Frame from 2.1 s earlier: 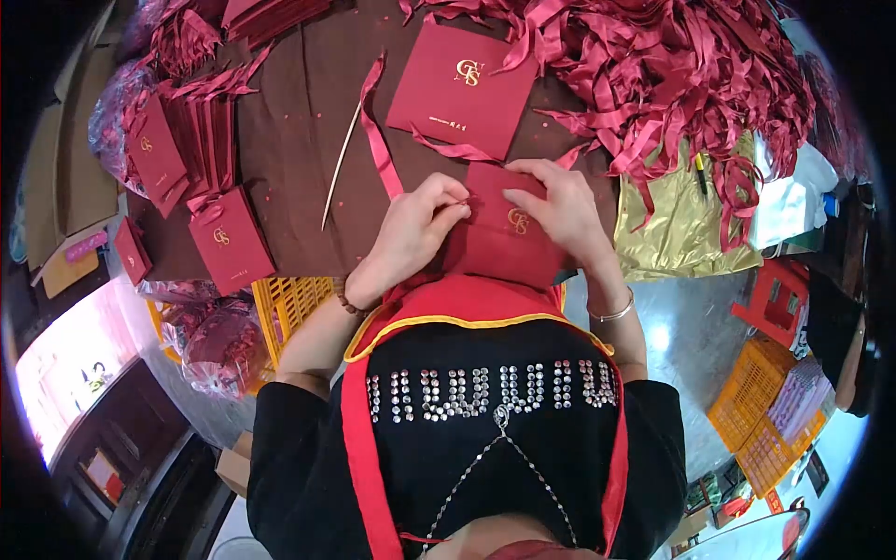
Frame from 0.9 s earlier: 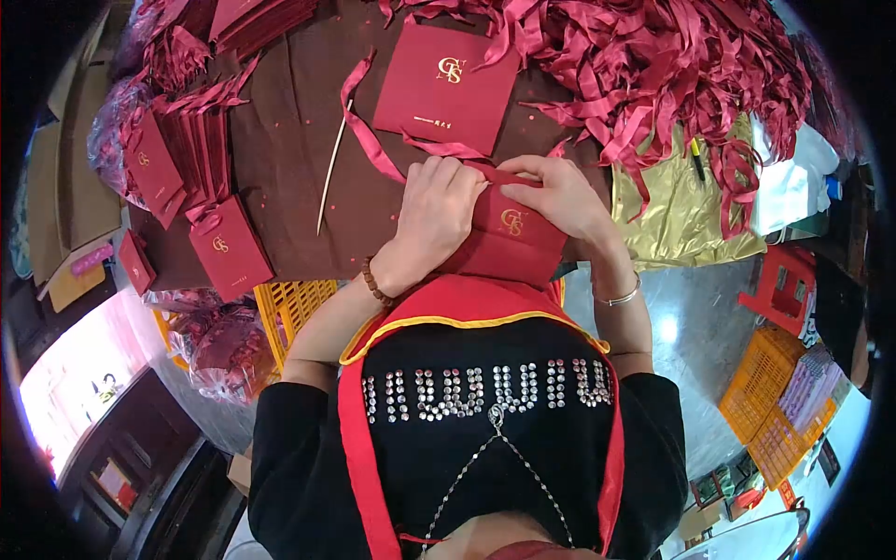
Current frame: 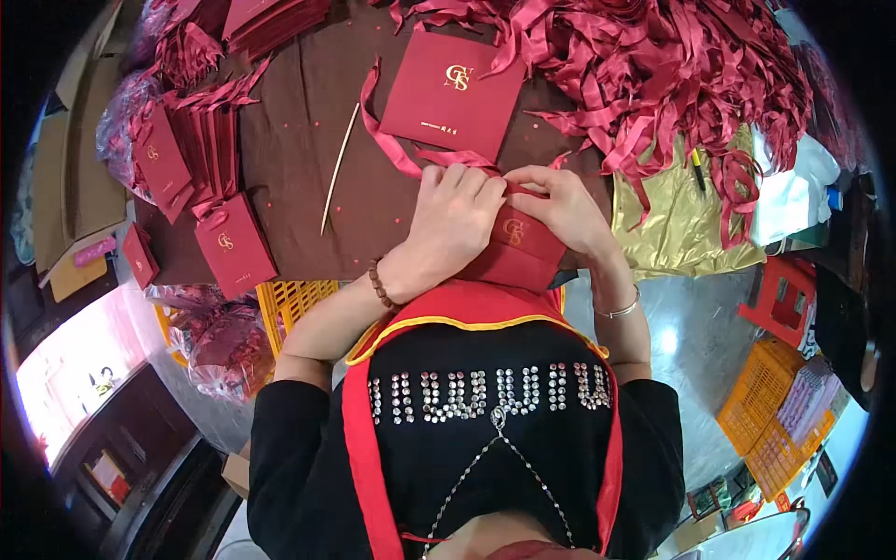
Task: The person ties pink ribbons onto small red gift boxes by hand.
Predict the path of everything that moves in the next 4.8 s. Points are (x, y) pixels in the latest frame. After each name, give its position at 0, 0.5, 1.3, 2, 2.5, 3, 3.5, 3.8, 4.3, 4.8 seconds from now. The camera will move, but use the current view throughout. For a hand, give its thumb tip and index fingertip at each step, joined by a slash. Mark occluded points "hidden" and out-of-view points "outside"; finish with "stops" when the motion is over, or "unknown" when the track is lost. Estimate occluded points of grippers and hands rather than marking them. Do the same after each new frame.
red paper gift bag with gold logo: (510, 235) (503, 240) (491, 249) (489, 238) (493, 231) (499, 229) (502, 232) (506, 234) (464, 227) (467, 228)
pink satin ribbon: (384, 141) (383, 144) (426, 230) (461, 203) (451, 188) (422, 203) (451, 176) (472, 193) (418, 189) (415, 185)
left hand: (497, 202)/(492, 197) (487, 168)/(483, 164) (510, 167)/(509, 178) (475, 88)/(484, 98) (431, 199)/(444, 170) (348, 259)/(366, 237) (389, 180)/(402, 193) (496, 228)/(497, 224) (449, 223)/(452, 212) (465, 205)/(463, 200)
right hand: (515, 201)/(507, 183) (508, 203)/(510, 186) (499, 232)/(491, 210) (497, 210)/(493, 190) (497, 198)/(495, 174) (547, 191)/(547, 166) (554, 220)/(559, 193) (547, 219)/(554, 199) (499, 192)/(491, 192) (504, 190)/(492, 193)

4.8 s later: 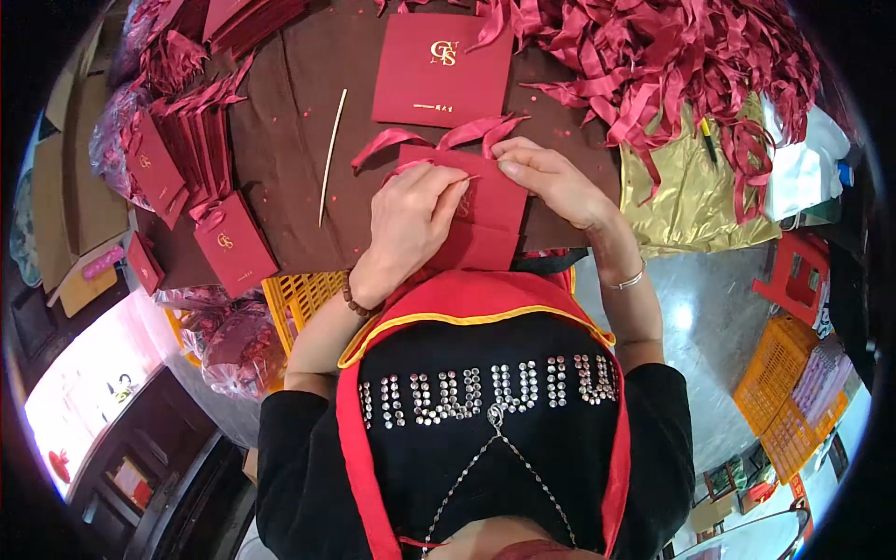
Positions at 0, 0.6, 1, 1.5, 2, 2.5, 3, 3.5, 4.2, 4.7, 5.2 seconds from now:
pink satin ribbon: (407, 168) (400, 166) (395, 164) (394, 170) (392, 169) (390, 169) (389, 169) (387, 169) hidden hidden (389, 177)
left hand: (462, 185)/(459, 180) (452, 174)/(451, 167) (469, 186)/(470, 181) (483, 175)/(476, 176) (483, 176)/(474, 179) (464, 173)/(456, 175) (462, 178)/(460, 176) (481, 180)/(476, 180) (458, 166)/(453, 164) (461, 171)/(457, 166) (476, 177)/(475, 173)
right hand: (503, 168)/(491, 172) (505, 179)/(500, 169) (507, 183)/(499, 169) (510, 190)/(497, 166) (512, 188)/(496, 166) (511, 186)/(497, 171) (511, 184)/(495, 171) (513, 193)/(495, 167) (504, 189)/(497, 176) stops

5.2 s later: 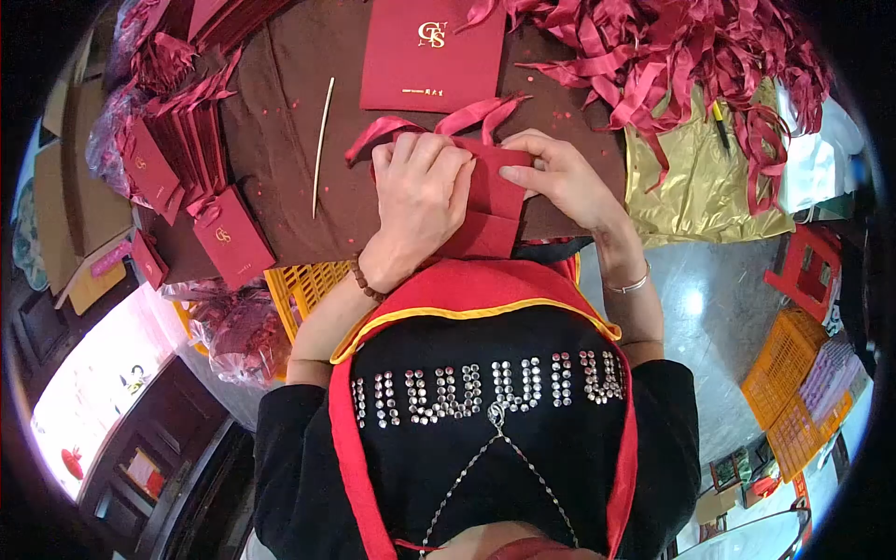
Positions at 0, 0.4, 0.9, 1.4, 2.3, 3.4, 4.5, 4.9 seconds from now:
pink satin ribbon: (375, 168) (379, 163) (390, 155) (401, 147) (390, 147) (377, 159) stops
left hand: (468, 164)/(465, 160) (479, 164)/(474, 162) (445, 161)/(439, 159) (475, 184)/(474, 177) (457, 184)/(452, 179) (460, 167)/(453, 164) (470, 176)/(465, 178) (471, 179)/(466, 182)
right hand: (503, 172)/(495, 158) (505, 172)/(495, 156) (511, 169)/(496, 157) (518, 158)/(496, 157) (516, 156)/(492, 155) (510, 159)/(487, 161) (500, 178)/(483, 170) (500, 181)/(495, 163)

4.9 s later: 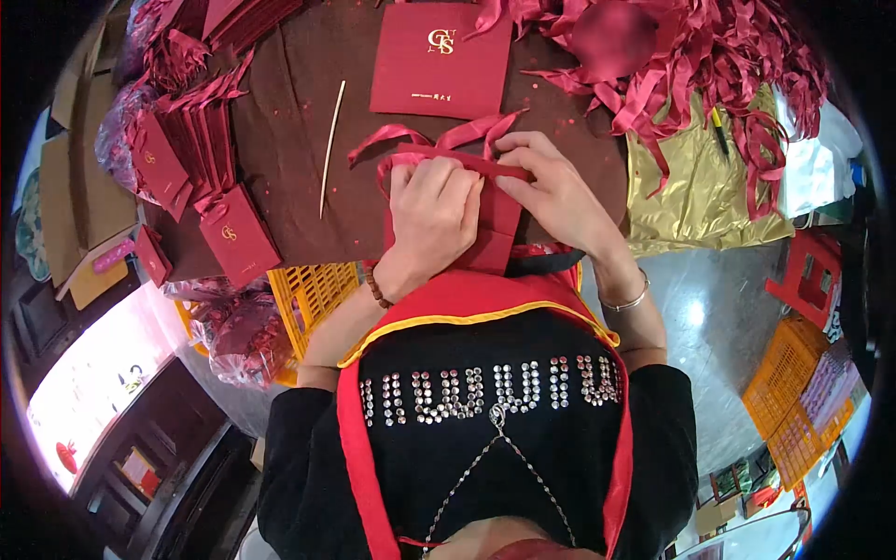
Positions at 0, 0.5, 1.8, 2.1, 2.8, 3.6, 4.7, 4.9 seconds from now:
red paper gift bag with gold logo: (459, 213) (455, 210) (448, 214) (449, 215) (453, 218) (456, 220) (436, 221) (434, 222)
pink satin ribbon: (389, 164) (378, 167) (376, 175) (379, 175) (381, 179) (377, 182) (418, 232) (424, 233)
right hand: (505, 183)/(500, 166) (496, 182)/(485, 173) (494, 187)/(480, 165) (491, 189)/(481, 170) (500, 190)/(493, 180) (500, 200)/(497, 180) (491, 201)/(493, 183) (490, 197)/(492, 184)

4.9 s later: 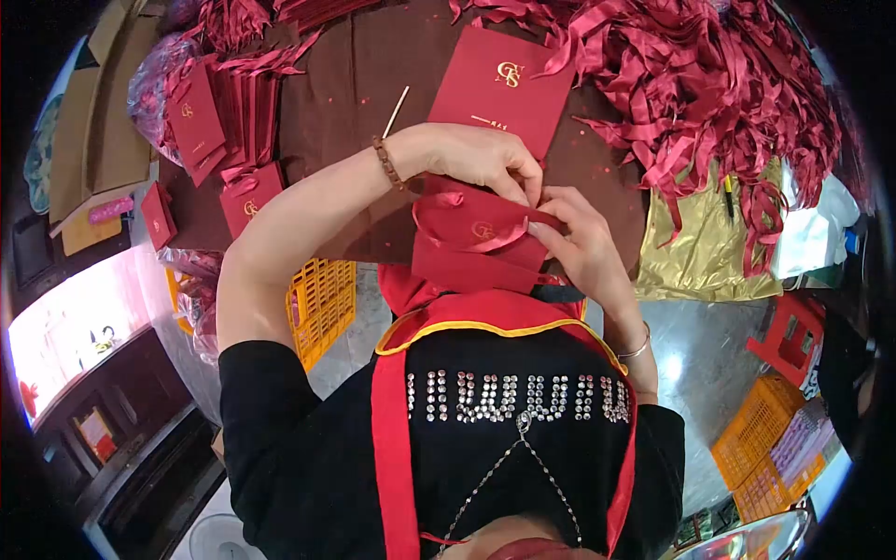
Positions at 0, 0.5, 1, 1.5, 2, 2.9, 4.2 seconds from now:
red paper gift bag with gold logo: (480, 238) (483, 242) (481, 242) (479, 242) (481, 244) (477, 238) (494, 195)
pink satin ribbon: (469, 246) (468, 254) (471, 246) (468, 250) (483, 248) (531, 211) (524, 153)
left hand: (522, 211)/(523, 213) (534, 207)/(530, 207) (515, 204)/(525, 206) (513, 209)/(510, 211) (525, 213)/(515, 207) (598, 89)/(600, 101) (465, 206)/(465, 168)
right hand: (536, 225)/(538, 214) (530, 246)/(533, 220) (515, 233)/(532, 210) (515, 236)/(533, 221) (531, 233)/(534, 215) (536, 232)/(530, 227) (546, 176)/(577, 129)

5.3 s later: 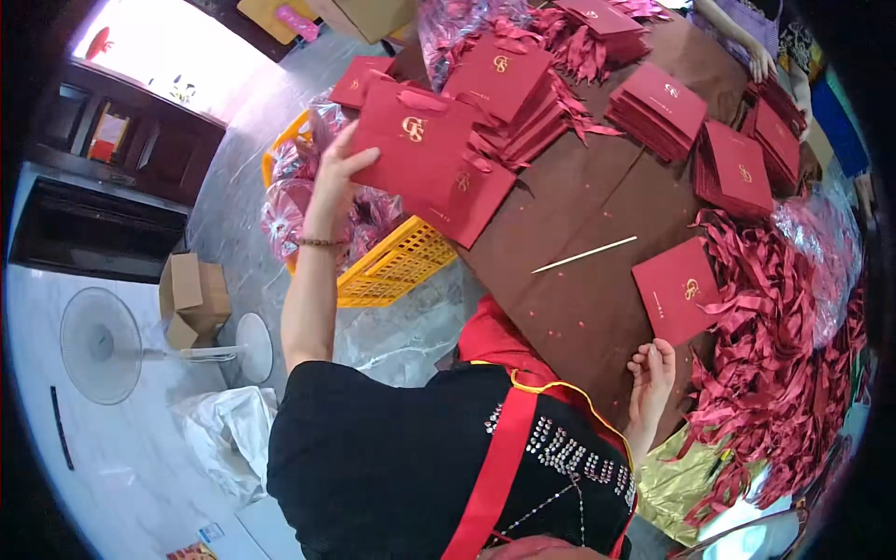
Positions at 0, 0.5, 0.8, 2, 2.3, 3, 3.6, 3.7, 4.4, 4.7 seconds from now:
red paper gift bag with gold logo: (409, 141) (461, 190) (460, 176) (464, 182) stops
pink satin ribbon: (423, 102) (478, 161) (489, 156) (505, 162) stops
red paper gift bag with gold logo: (679, 291) (679, 291) (679, 291) (634, 372) (631, 373) (640, 373) (632, 370) (633, 369) (631, 368) (626, 371)
pink satin ribbon: hidden hidden hidden hidden hidden (750, 281) (644, 233) (632, 243) (618, 251) (618, 255)
left hand: (376, 151)/(370, 120) (498, 230)/(489, 194) (483, 214)/(478, 180) (612, 336)/(618, 326) (709, 313)/(713, 300) (697, 236)/(715, 238) (624, 270)/(658, 261) (617, 292)/(649, 286) (615, 343)/(639, 330) (613, 354)/(623, 347)
right hand: (655, 350)/(656, 341) (645, 353)/(648, 344) (645, 351)/(647, 342) (653, 408)/(675, 396) (658, 411)/(679, 400) (678, 394)/(691, 381) (675, 393)/(685, 384) (677, 379)/(686, 366) (652, 355)/(666, 347) (650, 357)/(660, 352)

